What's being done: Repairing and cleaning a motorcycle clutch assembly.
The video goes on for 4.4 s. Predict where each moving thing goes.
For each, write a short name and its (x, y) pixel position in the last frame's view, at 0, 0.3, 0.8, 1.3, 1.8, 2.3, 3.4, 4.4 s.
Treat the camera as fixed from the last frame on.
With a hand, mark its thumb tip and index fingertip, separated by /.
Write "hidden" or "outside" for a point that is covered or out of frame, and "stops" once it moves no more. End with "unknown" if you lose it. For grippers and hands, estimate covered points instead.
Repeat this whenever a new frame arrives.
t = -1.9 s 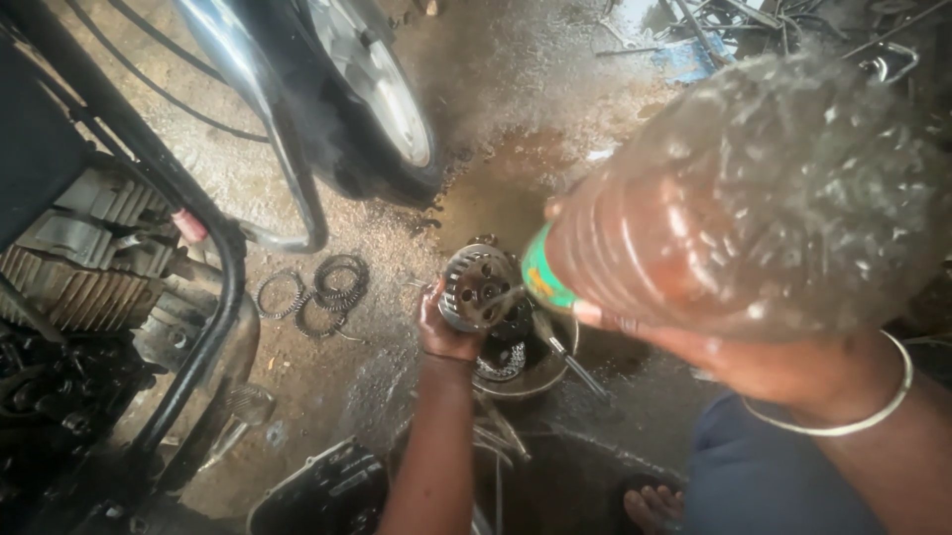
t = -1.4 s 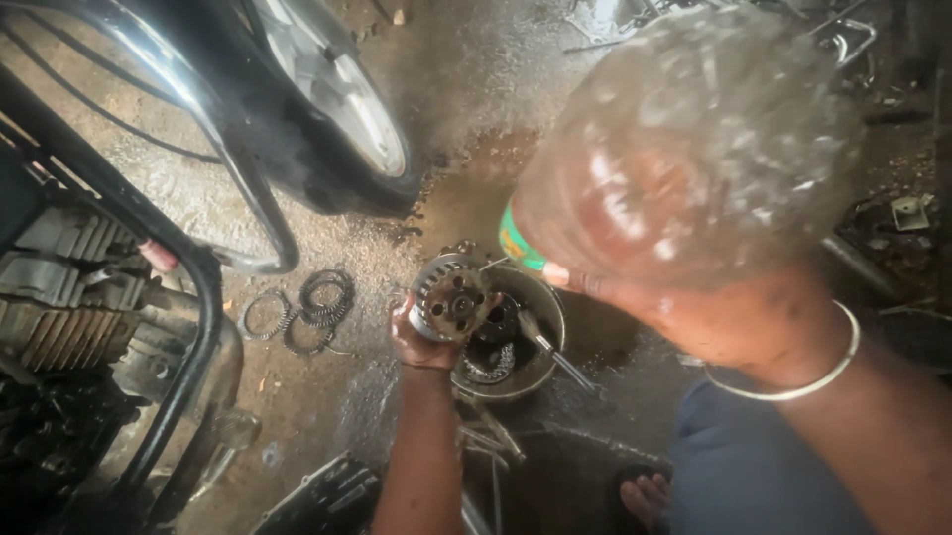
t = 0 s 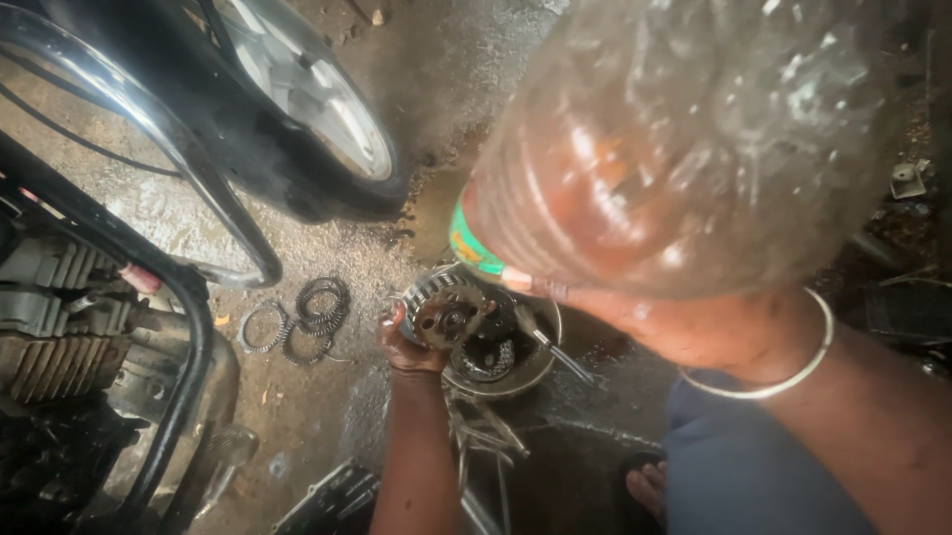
plastic bottle of amber liquid with green label: (662, 156) (603, 153) (583, 169) (612, 183) (566, 210) (529, 230) (552, 198) (625, 104)
splined metal clutch hub with holes: (443, 309) (440, 307) (426, 287) (426, 279) (427, 286) (426, 294) (424, 284) hidden
left hand: (397, 307)/(436, 269) (395, 307)/(438, 266) (375, 294)/(414, 249) (388, 276)/(409, 251) (396, 283)/(424, 246) (394, 295)/(420, 252) (373, 282)/(408, 247) (442, 273)/(454, 263)
right hand: (623, 237)/(623, 208) (599, 264)/(596, 224) (526, 302)/(514, 266) (502, 310)/(481, 267) (504, 322)/(494, 247) (479, 323)/(473, 282) (496, 316)/(491, 235) (557, 197)/(584, 90)

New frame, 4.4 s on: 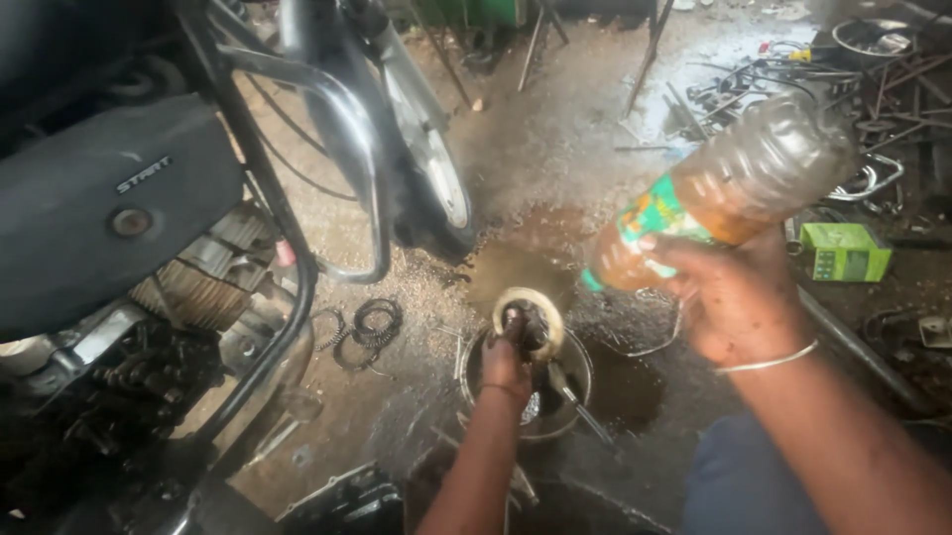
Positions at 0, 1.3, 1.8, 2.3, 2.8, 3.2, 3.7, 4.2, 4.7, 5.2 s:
plastic bottle of amber liquid with green label: (717, 193) (673, 211) (629, 243) (670, 217) (673, 212) (678, 215) (673, 220) (637, 242) (664, 227) (703, 206)
round clutch pressure plate with smooth rim: (528, 322) (526, 307) (515, 307) (518, 310) (514, 312) (511, 311) (510, 311) (502, 302) (520, 296) (520, 296)
left hand: (512, 311)/(522, 307) (477, 296)/(509, 289) (467, 300)/(500, 287) (472, 296)/(500, 292) (467, 295)/(502, 289) (456, 290)/(495, 290) (459, 291)/(493, 292) (450, 296)/(491, 272) (471, 296)/(510, 277) (475, 308)/(506, 276)
right hand: (653, 247)/(688, 179) (603, 279)/(628, 211) (581, 300)/(590, 249) (602, 284)/(609, 234) (610, 271)/(627, 216) (613, 274)/(644, 208) (600, 279)/(631, 216) (587, 303)/(616, 229) (589, 295)/(597, 252) (619, 263)/(644, 209)

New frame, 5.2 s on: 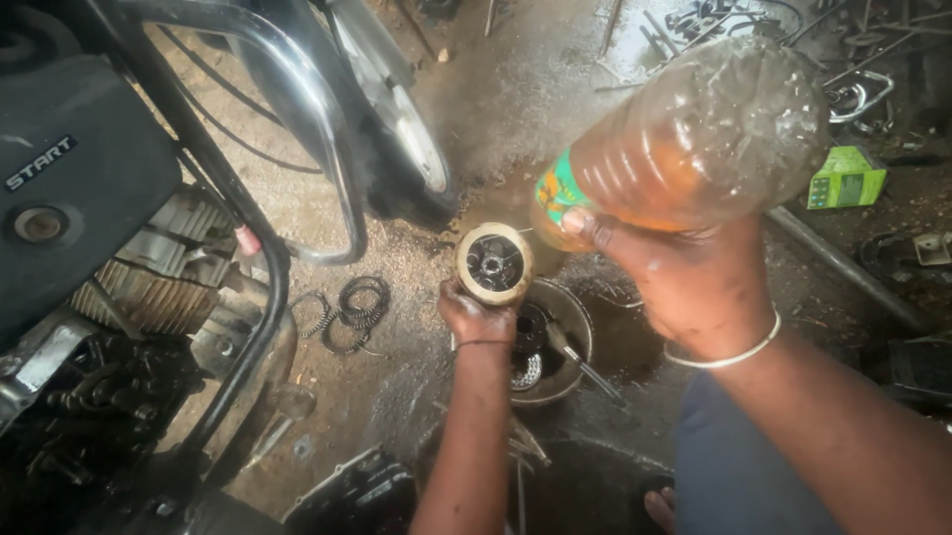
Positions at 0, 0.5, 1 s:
plastic bottle of amber liquid with green label: (681, 149) (650, 163) (631, 176)
left hand: (447, 280)/(476, 243) (437, 269)/(463, 252) (437, 259)/(474, 242)
right hand: (590, 225)/(614, 158) (569, 249)/(580, 192) (570, 246)/(587, 164)

